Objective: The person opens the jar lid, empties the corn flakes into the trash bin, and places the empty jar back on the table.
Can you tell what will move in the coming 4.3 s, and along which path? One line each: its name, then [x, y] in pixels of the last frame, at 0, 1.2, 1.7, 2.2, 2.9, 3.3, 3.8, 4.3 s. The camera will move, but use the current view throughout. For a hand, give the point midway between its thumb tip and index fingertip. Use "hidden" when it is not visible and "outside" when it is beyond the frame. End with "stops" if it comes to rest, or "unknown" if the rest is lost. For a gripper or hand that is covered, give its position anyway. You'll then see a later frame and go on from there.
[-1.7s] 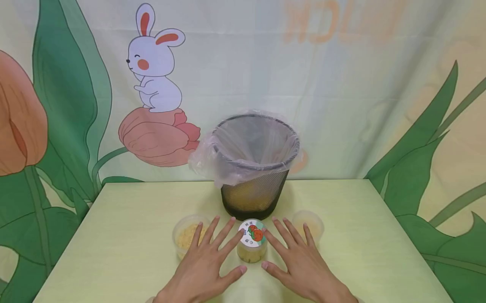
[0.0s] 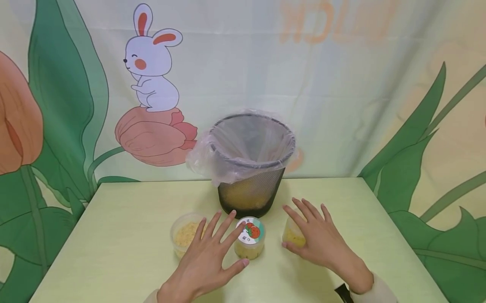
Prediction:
clear plastic jar of corn flakes: [298, 232] [298, 232] [298, 232] [298, 231] [295, 223] [292, 217] [288, 212] [283, 209]
translucent plastic jar lid: [304, 222] [304, 222] [304, 222] [302, 221] [303, 214] [302, 211] [301, 208] [298, 204]
left hand: [241, 231] [248, 237] unknown
right hand: [274, 215] [281, 212] [281, 214] [281, 213] [282, 205] [282, 202] [280, 200] [276, 196]

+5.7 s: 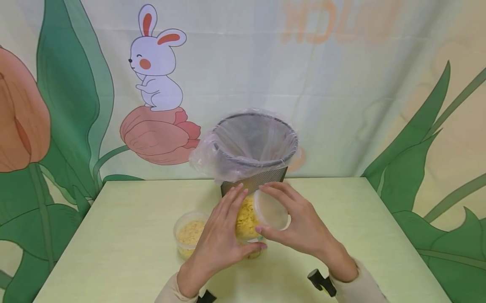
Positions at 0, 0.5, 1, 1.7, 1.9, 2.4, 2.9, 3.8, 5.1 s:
clear plastic jar of corn flakes: [257, 215] [254, 217] [251, 218] [248, 220] [247, 220] [246, 222] [246, 223] [246, 227] [244, 223]
translucent plastic jar lid: [272, 210] [265, 212] [262, 213] [257, 215] [256, 215] [256, 217] [257, 219] [257, 223] [255, 219]
left hand: [250, 211] [249, 210] [246, 209] [243, 209] [242, 211] [240, 212] [242, 215] [245, 219] [241, 215]
right hand: [251, 202] [246, 204] [242, 206] [241, 210] [240, 211] [237, 214] [240, 218] [242, 225] [240, 215]

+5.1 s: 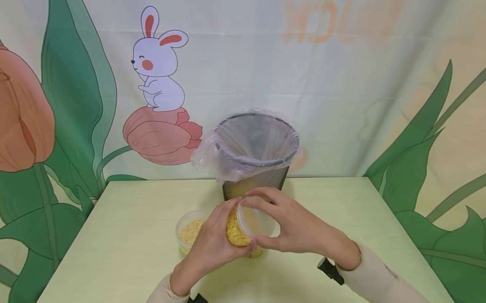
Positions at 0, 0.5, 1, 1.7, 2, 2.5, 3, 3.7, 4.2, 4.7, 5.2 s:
right hand: [241, 214] [245, 221] [246, 193] [238, 207] [237, 211] [240, 223] [236, 218] [235, 212] [236, 216] [239, 224] [243, 228]

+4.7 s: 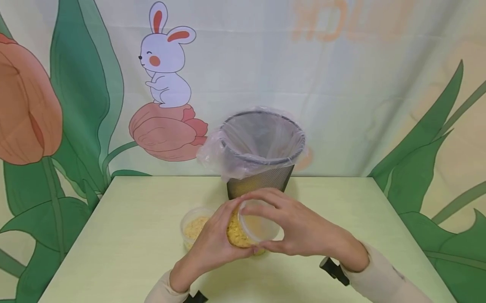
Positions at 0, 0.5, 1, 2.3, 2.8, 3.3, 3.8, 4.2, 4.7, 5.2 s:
clear plastic jar of corn flakes: [247, 224] [247, 227] [245, 226] [225, 207] [220, 205] [217, 201] [213, 198] [211, 196] [207, 192] [204, 187]
translucent plastic jar lid: [259, 221] [261, 223] [265, 220] [308, 209] [309, 214] [307, 223] [306, 227] [305, 228] [305, 230] [308, 231]
left hand: [246, 216] [246, 218] [245, 217] [224, 202] [220, 199] [217, 196] [214, 194] [211, 192] [207, 188] [206, 185]
right hand: [245, 221] [248, 226] [253, 224] [284, 204] [288, 206] [288, 214] [288, 218] [287, 220] [287, 221] [288, 200]

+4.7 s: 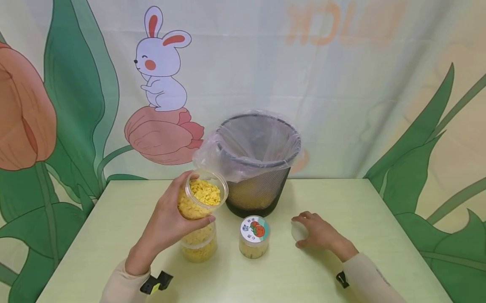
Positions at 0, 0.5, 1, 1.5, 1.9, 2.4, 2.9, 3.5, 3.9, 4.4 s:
clear plastic jar of corn flakes: [203, 195] [201, 190] [198, 189] [195, 183] [196, 173] [198, 164] [199, 155] [202, 146] [203, 140] [204, 131]
left hand: [203, 192] [202, 188] [199, 185] [196, 181] [197, 172] [199, 165] [201, 157] [203, 148] [203, 142] [203, 134]
right hand: [284, 223] [285, 202] [284, 190] [288, 182] [288, 168] [285, 150] [285, 131] [285, 125] [283, 130] [283, 133]

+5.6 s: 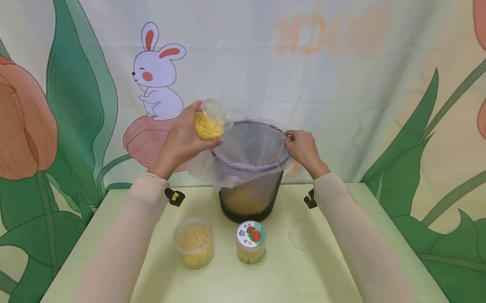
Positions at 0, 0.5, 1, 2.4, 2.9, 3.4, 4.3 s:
clear plastic jar of corn flakes: [212, 120] [219, 119] [221, 120] [223, 123] stops
left hand: [210, 125] [215, 124] [218, 125] [221, 127] stops

